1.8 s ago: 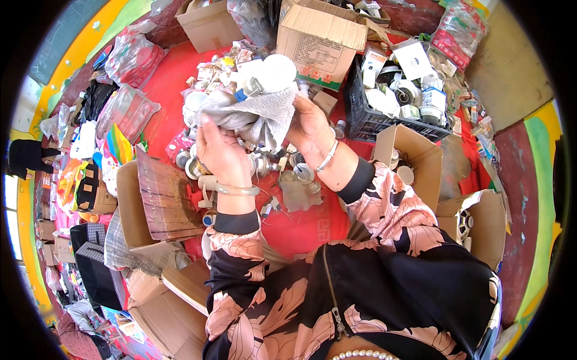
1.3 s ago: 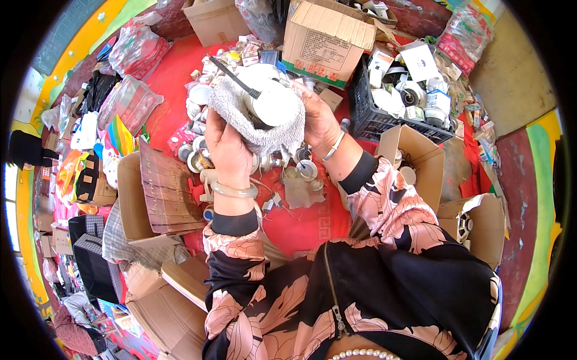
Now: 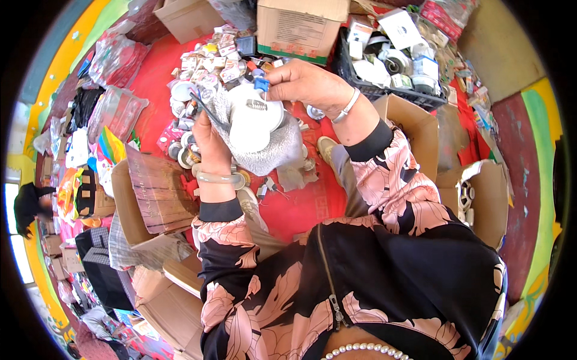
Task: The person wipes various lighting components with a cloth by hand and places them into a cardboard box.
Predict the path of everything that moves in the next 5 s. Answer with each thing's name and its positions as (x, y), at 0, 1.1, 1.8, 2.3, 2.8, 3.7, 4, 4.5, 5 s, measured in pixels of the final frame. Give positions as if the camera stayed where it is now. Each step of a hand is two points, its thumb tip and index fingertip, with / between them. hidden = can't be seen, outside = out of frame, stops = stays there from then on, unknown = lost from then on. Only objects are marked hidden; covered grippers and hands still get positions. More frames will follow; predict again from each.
grey cleaning cloth: (273, 148) (248, 148) (246, 153) (254, 152) (257, 150) (260, 148) (264, 147) (272, 149) (271, 138)
white downlight with blue clip: (250, 117) (400, 143) (403, 127) (405, 132) (405, 132) (405, 136) (405, 138) hidden hidden
left hand: (214, 107)/(220, 98) (215, 119)/(216, 123) (219, 124)/(218, 123) (227, 125)/(226, 127) (232, 124)/(232, 127) (237, 124)/(238, 128) (241, 127)/(243, 131) (248, 136)/(256, 125) (266, 148)/(275, 135)
right hand: (267, 99)/(264, 103) (394, 149)/(395, 150) (399, 130)/(400, 128) (398, 135)/(399, 134) (395, 138)/(409, 127) (400, 134)/(406, 129) (396, 133)/(403, 128) (392, 108)/(389, 106) (320, 100)/(323, 99)

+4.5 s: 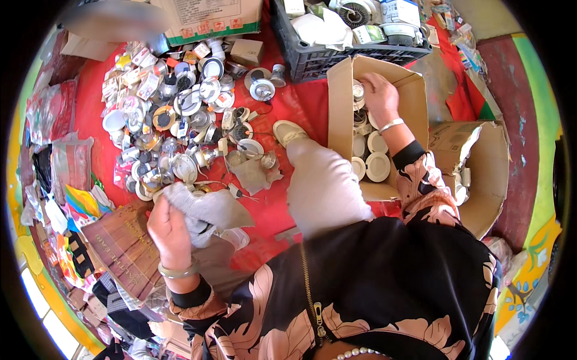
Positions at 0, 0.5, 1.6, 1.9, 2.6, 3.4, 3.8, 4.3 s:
grey cleaning cloth: (206, 209) (198, 201) (215, 224) (199, 233) (162, 234) (229, 157) (115, 207) (159, 212)
white downlight with black back cap: (257, 78) (257, 78) (230, 82) (138, 131) (86, 204) (100, 198) (115, 200) (142, 198)
left hand: (173, 205)/(177, 187) (198, 217)/(201, 196) (192, 202)/(205, 190) (114, 218)/(132, 165) (84, 236)/(86, 205) (89, 230)/(93, 191) (96, 230)/(103, 187) (112, 221)/(137, 172)
right hand: (363, 80)/(358, 76) (268, 75)/(273, 72) (252, 70)/(232, 72) (139, 89)/(121, 113) (140, 215)/(138, 195) (191, 55)/(148, 63) (146, 251)/(127, 229) (116, 196)/(119, 166)

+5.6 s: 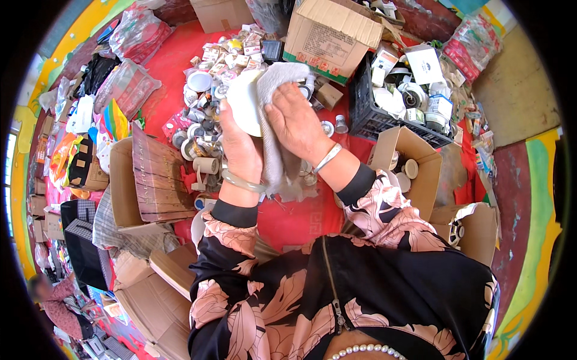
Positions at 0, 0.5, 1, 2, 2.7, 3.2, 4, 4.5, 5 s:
grey cleaning cloth: (278, 121) (275, 113) (277, 113) (292, 92) (297, 91) (254, 109) (277, 121) (297, 107) (316, 121)
white downlight with black back cap: (248, 102) (248, 99) (255, 108) (221, 98) (272, 79) (228, 99) (255, 119) (258, 117) (276, 121)
left hand: (220, 101)/(247, 84) (218, 98)/(242, 81) (233, 96)/(255, 84) (180, 106)/(203, 82) (228, 98)/(246, 86) (192, 111)/(227, 86) (264, 129)/(269, 98) (256, 124)/(264, 97) (278, 132)/(280, 102)
right hand: (267, 113)/(267, 94) (264, 118)/(261, 98) (265, 111)/(264, 90) (322, 72)/(300, 66) (297, 89)/(298, 71) (258, 145)/(244, 133) (277, 113)/(270, 94) (324, 69)/(310, 67) (296, 99)/(293, 94)

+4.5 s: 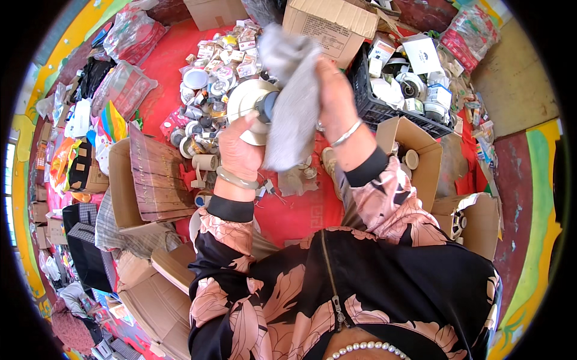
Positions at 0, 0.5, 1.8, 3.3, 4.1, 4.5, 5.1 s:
grey cleaning cloth: (293, 99) (313, 113) (268, 107) (333, 104) (257, 130) (259, 143) (239, 123)
white downlight with black back cap: (253, 110) (272, 114) (273, 125) (223, 105) (219, 102) (221, 104) (224, 98)
left hand: (251, 117)/(260, 90) (274, 124)/(275, 95) (274, 128)/(276, 103) (196, 107)/(219, 79) (191, 103)/(208, 79) (197, 105)/(211, 82) (195, 101)/(221, 80)
right hand: (319, 60)/(305, 59) (292, 91)/(289, 86) (282, 102)/(281, 96) (332, 68)/(326, 66) (263, 109)/(251, 97) (258, 118)/(253, 117) (240, 129)/(227, 116)

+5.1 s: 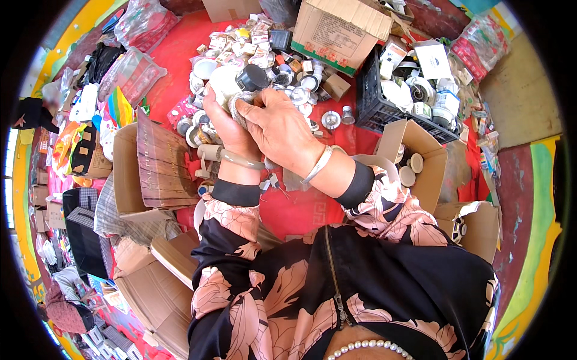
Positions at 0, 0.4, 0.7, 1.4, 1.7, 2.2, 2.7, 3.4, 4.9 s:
grey cleaning cloth: (251, 112) (281, 161) (300, 141) (261, 140) (285, 131) (289, 141) (282, 138) (271, 112) (250, 107)
white downlight with black back cap: (237, 86) (236, 88) (217, 92) (216, 93) (233, 95) (260, 102) (256, 99) hidden (230, 91)
left hand: (207, 88)/(235, 69) (205, 90)/(233, 71) (184, 92)/(207, 67) (187, 93)/(213, 71) (199, 87)/(233, 65) (249, 80)/(280, 78) (242, 80)/(275, 76) (227, 80)/(253, 69) (208, 89)/(209, 62)
right hand: (252, 119)/(240, 105) (250, 119)/(232, 107) (282, 110)/(274, 107) (254, 121)/(242, 113) (271, 86)/(267, 69) (273, 102)/(272, 86) (270, 101)/(270, 86) (279, 81)/(277, 67) (252, 107)/(246, 93)

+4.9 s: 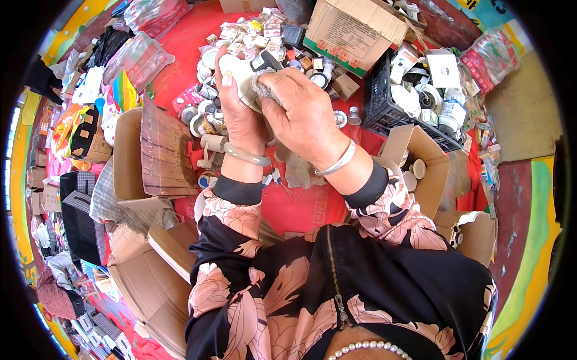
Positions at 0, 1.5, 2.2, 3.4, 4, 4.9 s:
grey cleaning cloth: (269, 97) (332, 147) (328, 137) (298, 115) (283, 63) (333, 123)
white downlight with black back cap: (248, 79) (243, 78) (230, 79) (253, 76) (277, 95) (274, 89)
left hand: (226, 75)/(228, 48) (200, 74)/(230, 49) (189, 82)/(226, 52) (222, 81)/(243, 57) (248, 86)/(267, 69) (252, 79)/(262, 58)
right hand: (270, 98)/(266, 83) (324, 91)/(312, 77) (316, 92)/(301, 83) (305, 81)/(310, 70) (309, 82)/(295, 73) (331, 96)/(300, 66)

